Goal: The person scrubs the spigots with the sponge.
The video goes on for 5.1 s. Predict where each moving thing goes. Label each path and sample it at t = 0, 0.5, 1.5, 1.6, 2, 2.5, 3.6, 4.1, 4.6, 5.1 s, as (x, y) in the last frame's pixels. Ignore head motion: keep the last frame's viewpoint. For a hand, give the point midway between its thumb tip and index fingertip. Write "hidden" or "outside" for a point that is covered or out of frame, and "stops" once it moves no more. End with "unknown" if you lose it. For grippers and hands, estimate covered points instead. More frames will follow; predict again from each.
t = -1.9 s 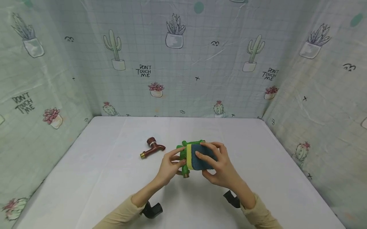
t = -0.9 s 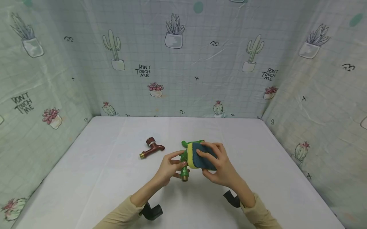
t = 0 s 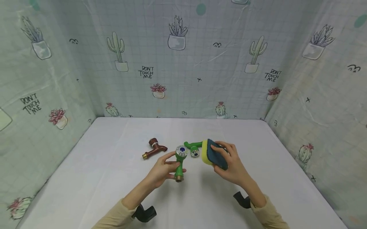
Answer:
yellow and blue sponge: (214, 154) (222, 160) (222, 162) (221, 162) (220, 162) (220, 163) (219, 165) (219, 165) (217, 166) (207, 163)
green spigot: (180, 162) (170, 156) (166, 166) (166, 167) (166, 165) stops
brown spigot: (155, 149) (155, 149) (155, 149) (155, 149) (155, 149) (155, 149) (158, 147) (158, 147) (161, 141) (181, 152)
left hand: (179, 158) (164, 152) (163, 156) (164, 157) (164, 158) (160, 154) (157, 147) (155, 147) (160, 138) (178, 146)
right hand: (211, 156) (219, 162) (218, 165) (218, 165) (217, 165) (217, 166) (215, 168) (215, 169) (213, 170) (203, 167)

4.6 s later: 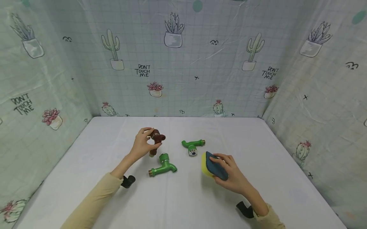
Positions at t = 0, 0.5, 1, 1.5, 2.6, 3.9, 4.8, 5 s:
yellow and blue sponge: (214, 165) (204, 162) (197, 162) (197, 170) (196, 166) (200, 163) (207, 155) (205, 159)
brown spigot: (157, 141) (177, 152) (181, 159) (182, 157) (183, 162) (184, 161) stops
left hand: (157, 137) (175, 146) (179, 152) (180, 148) stops
right hand: (211, 169) (200, 166) (191, 170) (190, 179) (189, 176) (193, 171) (200, 163) (199, 168)

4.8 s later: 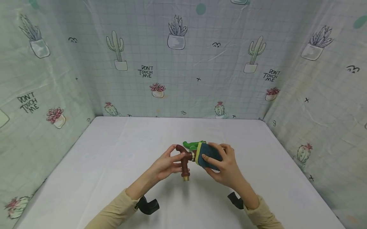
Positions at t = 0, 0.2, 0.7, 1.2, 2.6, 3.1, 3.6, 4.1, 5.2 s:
yellow and blue sponge: (209, 156) (207, 160) (207, 160) (206, 158) (203, 160) (201, 167) (203, 158) (204, 155) (210, 155)
brown spigot: (185, 160) (185, 159) (184, 159) (184, 158) (191, 168) (186, 159) (189, 164) (190, 164) (191, 160)
right hand: (202, 164) (201, 168) (200, 167) (200, 167) (197, 168) (193, 176) (196, 164) (197, 161) (203, 160)

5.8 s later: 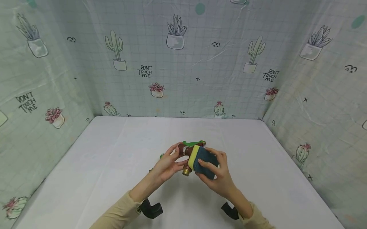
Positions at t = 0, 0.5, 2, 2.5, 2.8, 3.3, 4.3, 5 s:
yellow and blue sponge: (203, 162) (210, 151) (199, 167) (203, 159) (204, 158) (210, 151) (215, 145) (213, 155)
brown spigot: (188, 155) (191, 159) (185, 156) (189, 161) (191, 160) (191, 163) (192, 159) (193, 159)
left hand: (179, 145) (180, 148) (181, 150) (183, 152) (184, 149) (189, 158) (184, 151) (184, 151)
right hand: (196, 168) (203, 158) (191, 173) (195, 165) (197, 163) (201, 156) (211, 151) (209, 165)

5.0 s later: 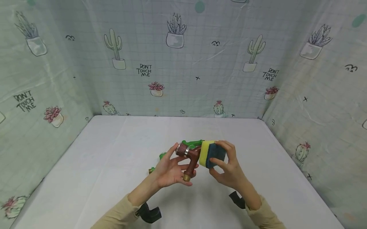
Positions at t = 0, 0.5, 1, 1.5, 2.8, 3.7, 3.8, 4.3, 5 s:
yellow and blue sponge: (212, 154) (208, 159) (206, 158) (207, 158) (213, 153) (207, 156) (205, 158) (201, 168) (201, 165)
brown spigot: (192, 158) (190, 158) (190, 159) (187, 159) (186, 160) (189, 170) (189, 171) (184, 159) (181, 159)
left hand: (184, 150) (181, 148) (183, 158) (186, 158) (185, 159) (191, 164) (190, 162) (182, 153) (177, 152)
right hand: (208, 165) (202, 168) (200, 168) (200, 168) (210, 160) (204, 164) (202, 167) (196, 176) (197, 176)

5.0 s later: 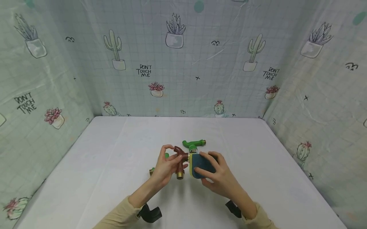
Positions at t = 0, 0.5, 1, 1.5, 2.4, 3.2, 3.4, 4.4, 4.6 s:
yellow and blue sponge: (202, 165) (203, 162) (204, 155) (202, 155) (206, 156) (204, 162) (205, 164) (205, 170) (206, 167)
brown spigot: (181, 160) (182, 162) (183, 164) (181, 161) (184, 159) (187, 176) (189, 175) (185, 160) (186, 161)
left hand: (177, 152) (181, 157) (184, 160) (181, 157) (181, 157) (191, 171) (190, 173) (183, 160) (185, 160)
right hand: (198, 176) (199, 171) (199, 160) (198, 162) (202, 168) (200, 173) (202, 173) (202, 177) (203, 174)

